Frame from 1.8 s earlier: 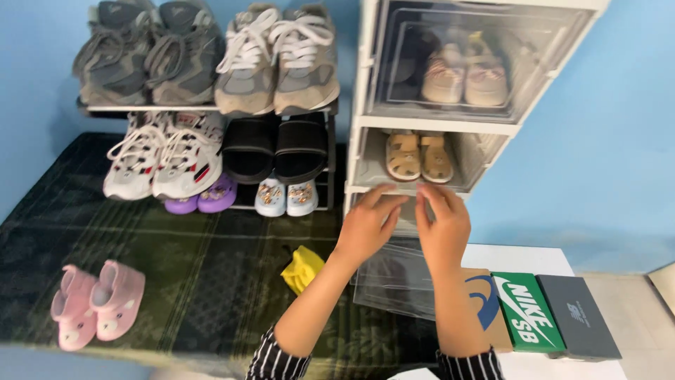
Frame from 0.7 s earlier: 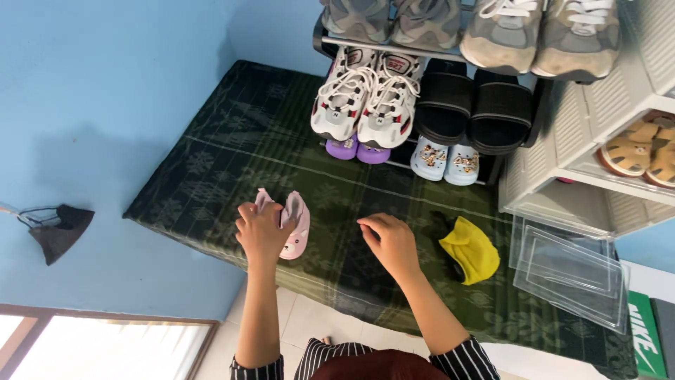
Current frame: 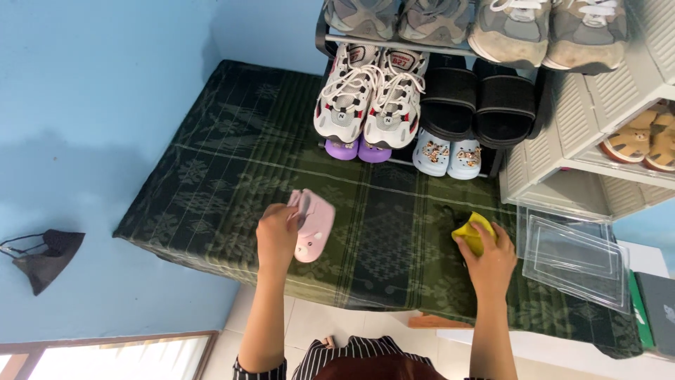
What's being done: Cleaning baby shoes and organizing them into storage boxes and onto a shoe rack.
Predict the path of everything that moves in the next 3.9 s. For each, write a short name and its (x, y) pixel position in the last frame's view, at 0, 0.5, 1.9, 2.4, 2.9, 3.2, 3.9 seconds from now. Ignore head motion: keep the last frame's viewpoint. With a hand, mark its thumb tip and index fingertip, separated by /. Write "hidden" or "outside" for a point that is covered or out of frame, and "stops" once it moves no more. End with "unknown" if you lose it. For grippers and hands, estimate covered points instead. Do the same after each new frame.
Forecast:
pink bear baby boot: (313, 226) (417, 215) (440, 222) (443, 220) (444, 218) (438, 214) (436, 213)
pink bear baby boot: (294, 203) (427, 190) (418, 187) stops
yellow and black cleaning cloth: (474, 233) (473, 235) (476, 234) (495, 236) (491, 220) (466, 217) (458, 222)
left hand: (290, 218)/(292, 210) (419, 199)/(424, 192) (422, 215)/(419, 203) (443, 243)/(430, 202) (441, 235)/(435, 197) stops
right hand: (459, 240)/(477, 225) (475, 238)/(496, 222) (464, 248)/(473, 232) (483, 244)/(489, 228) (478, 232)/(482, 217) (458, 235)/(457, 218) (458, 235)/(459, 221)

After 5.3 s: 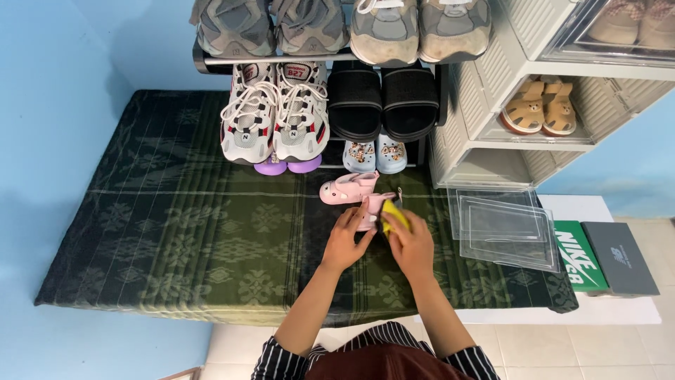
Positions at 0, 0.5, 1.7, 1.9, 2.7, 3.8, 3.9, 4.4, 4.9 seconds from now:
pink bear baby boot: (372, 211) (382, 210) (375, 219) (370, 219) (377, 220) (382, 222) (377, 222) (379, 229) (383, 236)
yellow and black cleaning cloth: (393, 215) (416, 225) (401, 213) (393, 219) (416, 220) (417, 215) (403, 216) (420, 221) (430, 220)
left hand: (373, 231)/(368, 199) (371, 228)/(365, 200) (367, 222)/(364, 211) (364, 220)/(360, 207) (363, 222)/(362, 207) (368, 235)/(371, 223) (367, 234)/(371, 224) (365, 226)/(362, 212) (366, 222)/(365, 203)
right hand: (390, 234)/(384, 216) (420, 224)/(418, 208) (395, 232)/(389, 210) (399, 233)/(395, 213) (413, 230)/(415, 208) (417, 229)/(414, 206) (409, 231)/(398, 213) (418, 237)/(419, 209) (399, 266)/(409, 235)

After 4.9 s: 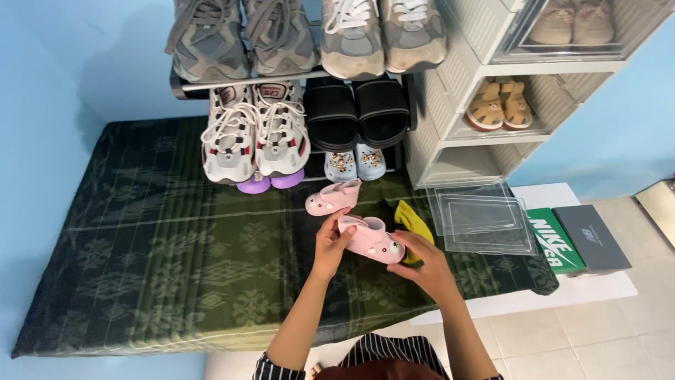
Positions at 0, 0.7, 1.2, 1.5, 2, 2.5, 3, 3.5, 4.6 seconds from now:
pink bear baby boot: (371, 239) (451, 212) (486, 161) (475, 157) stops
pink bear baby boot: (332, 197) (332, 197) (332, 197) (332, 197) (332, 197) (332, 197) (332, 197) (334, 197) (356, 198)
yellow and black cleaning cloth: (412, 225) (412, 225) (412, 225) (412, 225) (412, 225) (412, 225) (412, 225) (408, 204) (392, 206)
left hand: (354, 228)/(350, 209) (417, 209)/(412, 189) (443, 221)/(441, 200) (442, 221)/(436, 202) (442, 220)/(435, 202) (443, 220)/(438, 204) (390, 212)/(388, 201) (326, 209)/(314, 188) (362, 221)/(341, 202)
right hand: (390, 265)/(396, 234) (478, 243)/(480, 231) (506, 180)/(505, 172) (498, 170)/(492, 164) (500, 174)/(493, 166) (501, 170)/(491, 163) (453, 215)/(449, 203) (407, 232)/(410, 198) (394, 217)/(391, 193)

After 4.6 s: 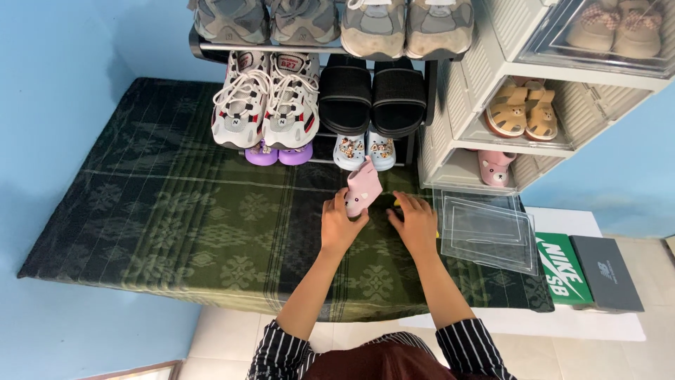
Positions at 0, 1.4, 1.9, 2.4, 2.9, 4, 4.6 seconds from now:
pink bear baby boot: (362, 189) (375, 205) (376, 204) (382, 197) (376, 193) (372, 200) (352, 190)
yellow and black cleaning cloth: (398, 204) (396, 200) (399, 204) (406, 216) (386, 205) (414, 192) (392, 203)
left hand: (363, 212)/(346, 189) (374, 220)/(366, 197) (370, 219)/(365, 196) (362, 210)/(362, 197) (370, 219)/(368, 197) (361, 205)/(352, 195) (339, 197)/(335, 196)
right hand: (396, 214)/(398, 189) (400, 206)/(401, 188) (400, 201)/(401, 183) (412, 198)/(410, 185) (386, 218)/(387, 204) (414, 200)/(417, 184) (404, 222)/(387, 212)

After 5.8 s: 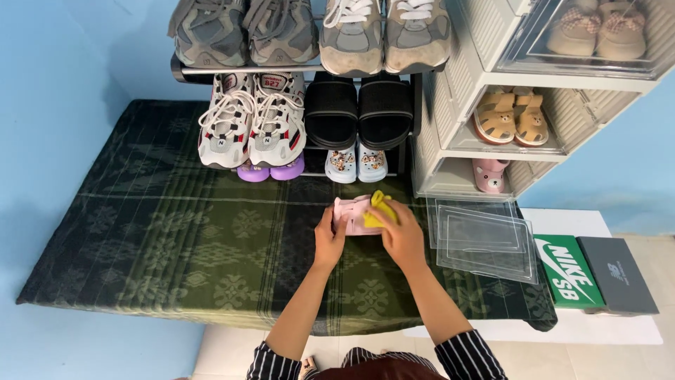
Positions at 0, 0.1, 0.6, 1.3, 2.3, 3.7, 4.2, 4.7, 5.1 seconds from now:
pink bear baby boot: (353, 215) (355, 216) (355, 217) (346, 212) (352, 221) (477, 186) (469, 172) stops
left hand: (346, 215)/(337, 206) (346, 215)/(338, 204) (345, 217)/(336, 204) (335, 212)/(330, 206) (333, 215)/(333, 204) (430, 223)/(431, 212) (428, 224)/(431, 217) stops
right hand: (389, 222)/(378, 204) (387, 223)/(375, 206) (383, 218)/(388, 204) (382, 229)/(377, 211) (386, 222)/(385, 205) (481, 219)/(482, 205) (478, 192)/(471, 182) stops

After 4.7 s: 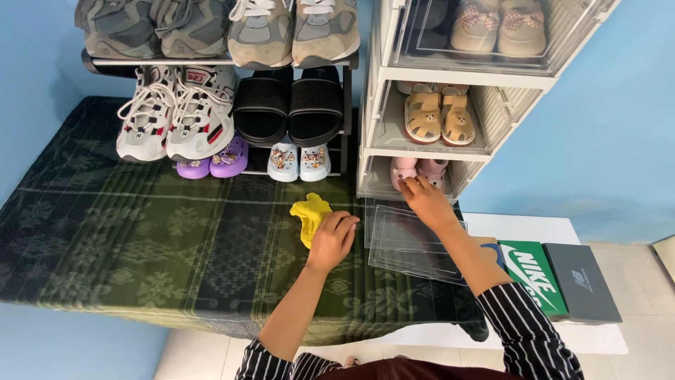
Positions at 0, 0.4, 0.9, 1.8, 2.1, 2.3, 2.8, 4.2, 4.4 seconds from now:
clear plastic shoe box door: (417, 243) (417, 243) (417, 243) (415, 241) (420, 241) (421, 222) (413, 192) (440, 126) (440, 128)
left hand: (352, 226)/(355, 220) (353, 227)/(355, 221) (349, 229)/(353, 223) (365, 254)/(371, 244) (369, 254)/(376, 243) (372, 224)/(374, 211) (369, 209)/(364, 203) (385, 138)/(378, 132) (384, 137)/(378, 129)
right hand: (412, 195)/(404, 182) (411, 196)/(400, 181) (409, 190)/(395, 181) (471, 265)/(461, 254) (475, 257)/(474, 249) (476, 232)/(472, 222) (458, 216)/(461, 206) (496, 150)/(502, 146) (494, 150)/(501, 145)

